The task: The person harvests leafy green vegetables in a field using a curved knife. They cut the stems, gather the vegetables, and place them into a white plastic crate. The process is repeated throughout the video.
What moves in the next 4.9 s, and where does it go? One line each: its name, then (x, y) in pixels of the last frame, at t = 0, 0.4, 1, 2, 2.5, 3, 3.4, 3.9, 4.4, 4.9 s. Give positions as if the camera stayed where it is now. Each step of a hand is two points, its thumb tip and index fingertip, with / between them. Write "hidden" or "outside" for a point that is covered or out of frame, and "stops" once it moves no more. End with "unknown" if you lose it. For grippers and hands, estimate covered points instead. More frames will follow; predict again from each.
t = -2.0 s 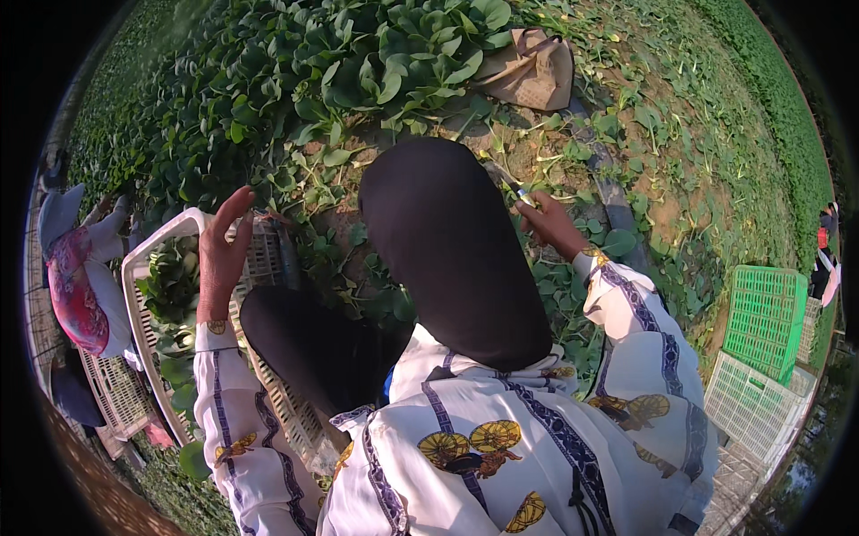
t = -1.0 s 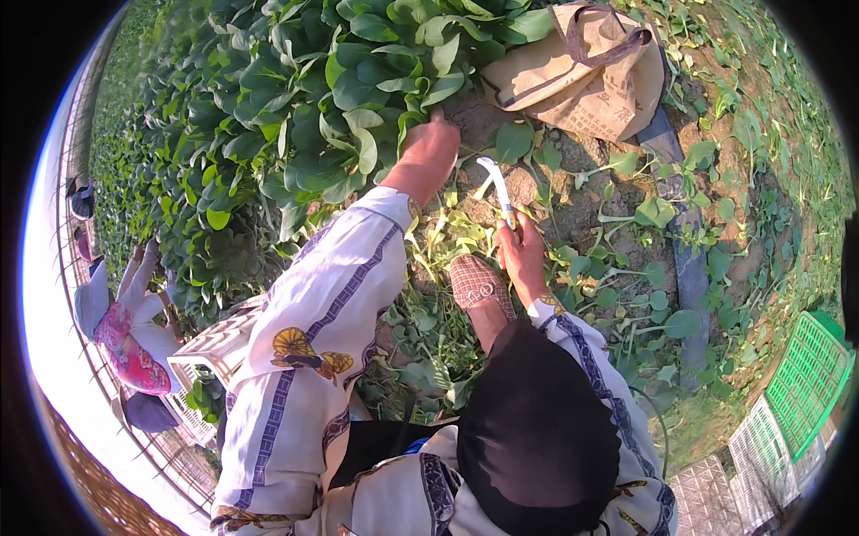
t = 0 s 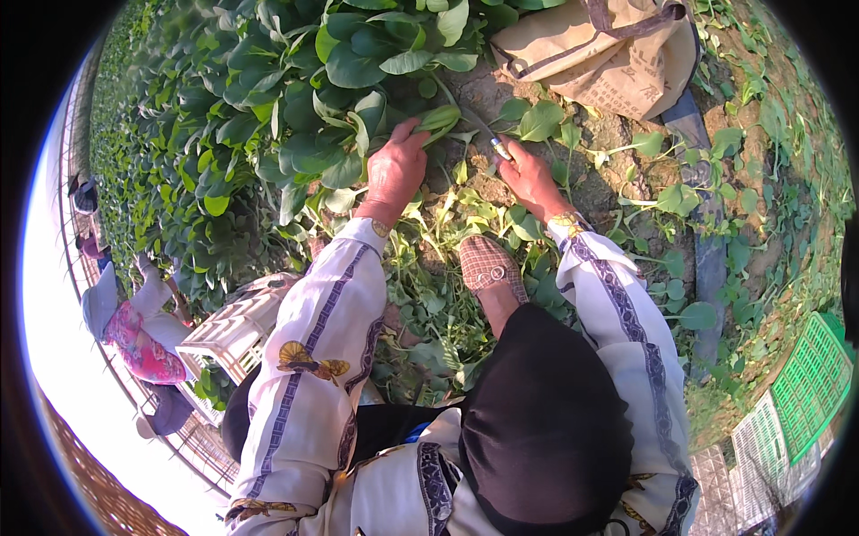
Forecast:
curved harvesting knife: (489, 135) (494, 145) (449, 174) (407, 154) (400, 153) (430, 143) (427, 165) (473, 159) (411, 201) (386, 182)
bunch of bok choy: (419, 127) (433, 187) (416, 239) (343, 196) (342, 196) (391, 221) (387, 239) (406, 247) (402, 283) (336, 216)
left hand: (417, 150)/(427, 137) (437, 226)/(444, 204) (438, 250)/(431, 228) (366, 202)/(357, 164) (366, 203)/(356, 167) (410, 252)/(399, 210) (405, 268)/(400, 225) (426, 278)/(417, 232) (414, 265)/(411, 230) (356, 218)/(322, 175)
right hand: (499, 165)/(500, 143) (483, 177)/(486, 179) (456, 204)/(457, 210) (408, 176)/(414, 161) (409, 173)/(412, 154) (428, 185)/(427, 176) (434, 206)/(444, 205) (458, 204)/(469, 173) (411, 245)/(418, 241) (389, 198)/(394, 184)

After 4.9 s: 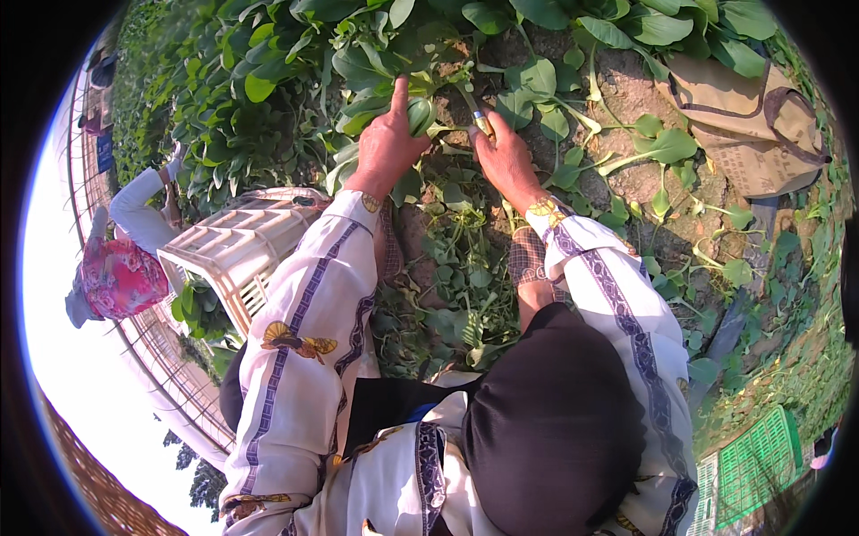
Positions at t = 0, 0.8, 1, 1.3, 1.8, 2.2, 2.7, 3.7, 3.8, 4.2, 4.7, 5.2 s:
curved harvesting knife: (475, 113) (470, 147) (519, 108) (566, 109) (500, 163) (559, 124) (568, 127) (585, 41) (586, 46) (573, 68) (656, 76) (589, 89)
bunch of bok choy: (404, 129) (410, 152) (422, 187) (472, 212) (483, 236) (497, 199) (564, 35) (508, 29) (507, 30) (509, 37) (521, 161) (515, 165)
left hand: (428, 139)/(404, 79) (427, 156)/(402, 131) (444, 186)/(428, 154) (489, 227)/(488, 173) (484, 182)/(509, 192) (533, 195)/(524, 157) (585, 67)/(603, 5) (531, 43)/outside (531, 46)/outside (536, 54)/outside (535, 131)/(524, 92) (537, 168)/(516, 97)
right hand: (475, 130)/(481, 117) (477, 158)/(475, 153) (502, 139)/(498, 132) (547, 126)/(549, 138) (517, 198)/(519, 203) (566, 159)/(561, 155) (577, 152)/(581, 146) (584, 59)/(584, 49) (583, 63)/(586, 52) (582, 91)/(581, 81) (611, 99)/(618, 72) (556, 157)/(563, 129)

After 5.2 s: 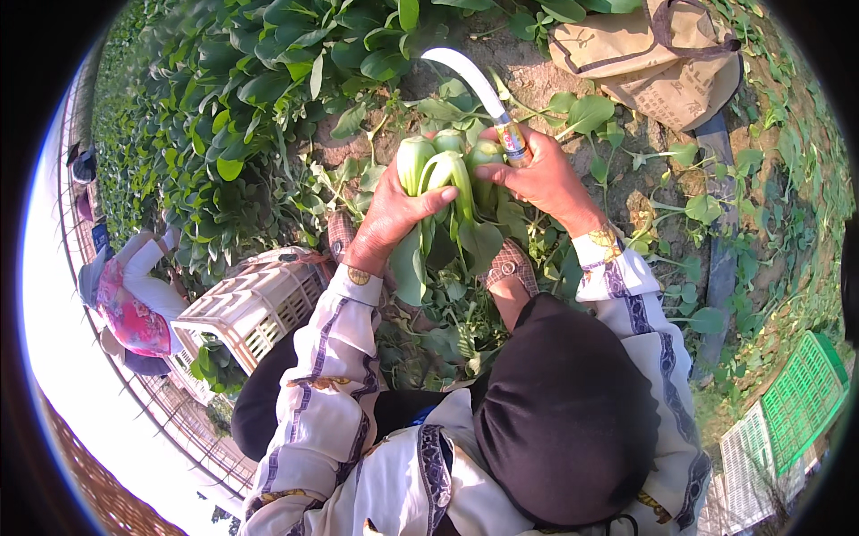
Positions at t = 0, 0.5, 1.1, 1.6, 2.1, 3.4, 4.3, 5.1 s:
curved harvesting knife: (491, 105) (493, 117) (487, 126) (509, 95) (459, 83) (407, 152) (424, 116) (434, 100)
bunch of bok choy: (446, 194) (456, 216) (453, 208) (422, 157) (390, 121) (414, 231) (364, 158) (372, 184)
left hand: (459, 193)/(434, 134) (458, 200)/(446, 161) (447, 185)/(452, 168) (448, 160)/(437, 95) (412, 118)/(377, 69) (424, 199)/(432, 180) (389, 156)/(350, 113) (400, 191)/(363, 137)
right hand: (477, 177)/(483, 148) (477, 174)/(482, 156) (472, 168)/(479, 178) (498, 130)/(509, 121) (452, 98)/(463, 105) (425, 191)/(433, 187) (424, 125)/(427, 109) (435, 130)/(439, 127)

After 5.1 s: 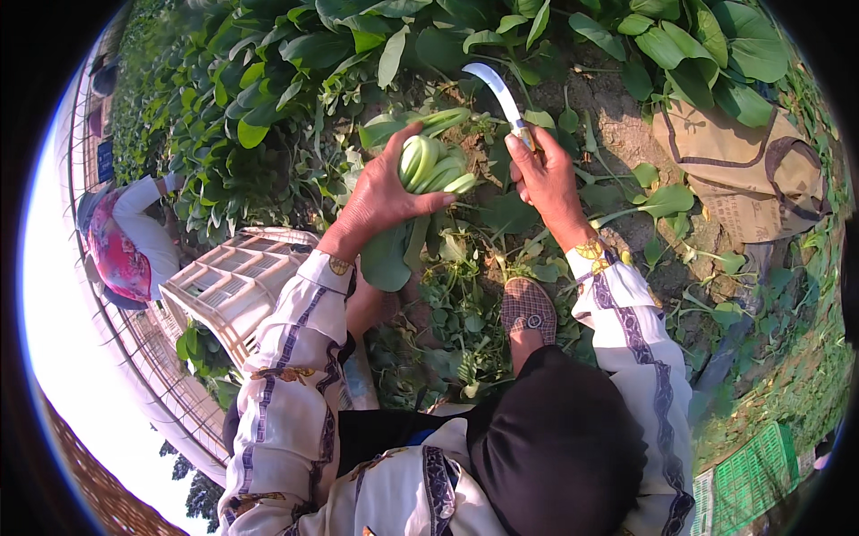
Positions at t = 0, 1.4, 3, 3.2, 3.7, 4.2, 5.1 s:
curved harvesting knife: (510, 110) (451, 246) (181, 376) (328, 270) (408, 272) (434, 232) (474, 194)
bunch of bok choy: (417, 185) (485, 330) (258, 432) (253, 437) (262, 345) (272, 350) (253, 350)
left hand: (448, 203)/(418, 128) (443, 324)/(461, 268) (244, 441)/(241, 414) (238, 433)/(230, 426) (251, 333)/(243, 336) (268, 329)/(257, 339) (260, 308)/(250, 301)
right hand: (504, 145)/(505, 140) (489, 309)/(493, 281) (211, 401)/(205, 364) (358, 315)/(354, 263) (436, 308)/(427, 262) (465, 264)/(453, 224) (486, 228)/(490, 202)

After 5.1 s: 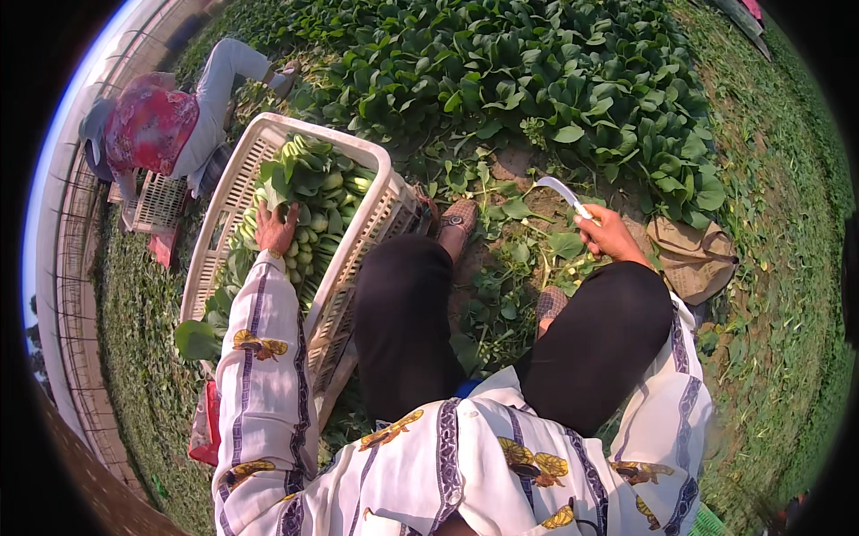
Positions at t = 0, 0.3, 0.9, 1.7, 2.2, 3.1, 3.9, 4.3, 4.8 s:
curved harvesting knife: (572, 200) (601, 247) (616, 275) (393, 148) (354, 100) (401, 145) (640, 162) (651, 251) (661, 209)
tan tote bag with brown straps: (695, 259) (695, 259) (695, 259) (695, 259) (695, 259) (695, 259) (695, 259) (696, 243) (702, 241)
left hand: (292, 204)/(277, 197) (252, 196)/(256, 187) (313, 227)/(295, 209) (445, 170)/(492, 150) (391, 123)/(389, 119) (405, 159)/(387, 158) (623, 184)/(632, 148) (688, 218)/(693, 213) (661, 174)/(677, 166)
right hand: (573, 218)/(571, 212) (604, 262)/(605, 255) (624, 287)/(624, 282) (601, 261)/(626, 156) (617, 408)/(622, 408) (596, 341)/(597, 346) (635, 172)/(624, 170) (639, 253)/(634, 252) (649, 212)/(655, 214)

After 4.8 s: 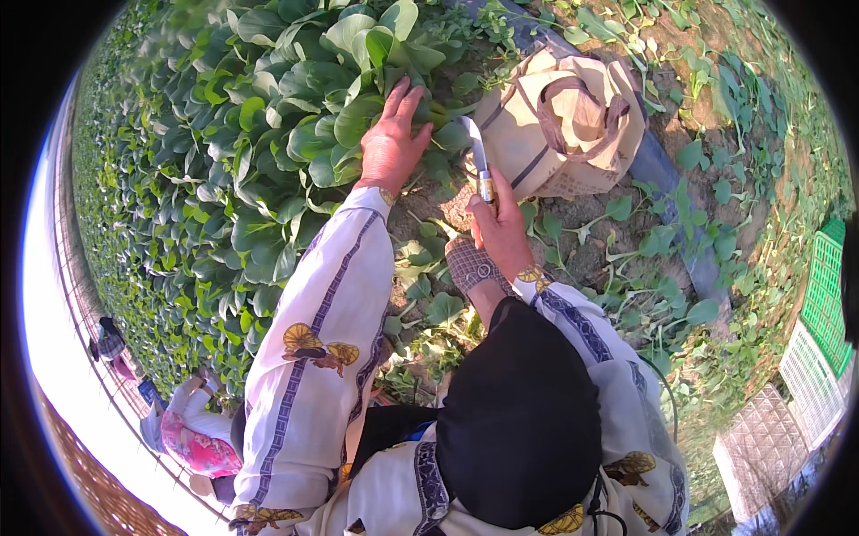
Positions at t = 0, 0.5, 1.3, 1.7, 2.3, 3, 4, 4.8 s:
curved harvesting knife: (479, 161) (502, 161) (646, 189) (684, 167) (623, 93) (467, 149) (465, 155) (503, 129)
tan tote bag with brown straps: (560, 125) (560, 125) (555, 177) (577, 186) (577, 111) (575, 104) stops
large single bok choy: (409, 80) (427, 81) (415, 82) (408, 80) (406, 101) (387, 106) (389, 106) (391, 147)
left hand: (425, 126)/(417, 90) (471, 121)/(475, 97) (469, 116)/(460, 84) (471, 113)/(454, 84) (419, 106)/(418, 109) (386, 107)/(385, 107) (383, 107)/(386, 108) (346, 187)/(302, 168)
right hand: (475, 198)/(484, 171) (493, 196)/(511, 166) (627, 230)/(623, 210) (655, 204)/(650, 182) (603, 128)/(603, 121) (467, 172)/(475, 158) (475, 170)/(478, 154) (467, 178)/(479, 168)

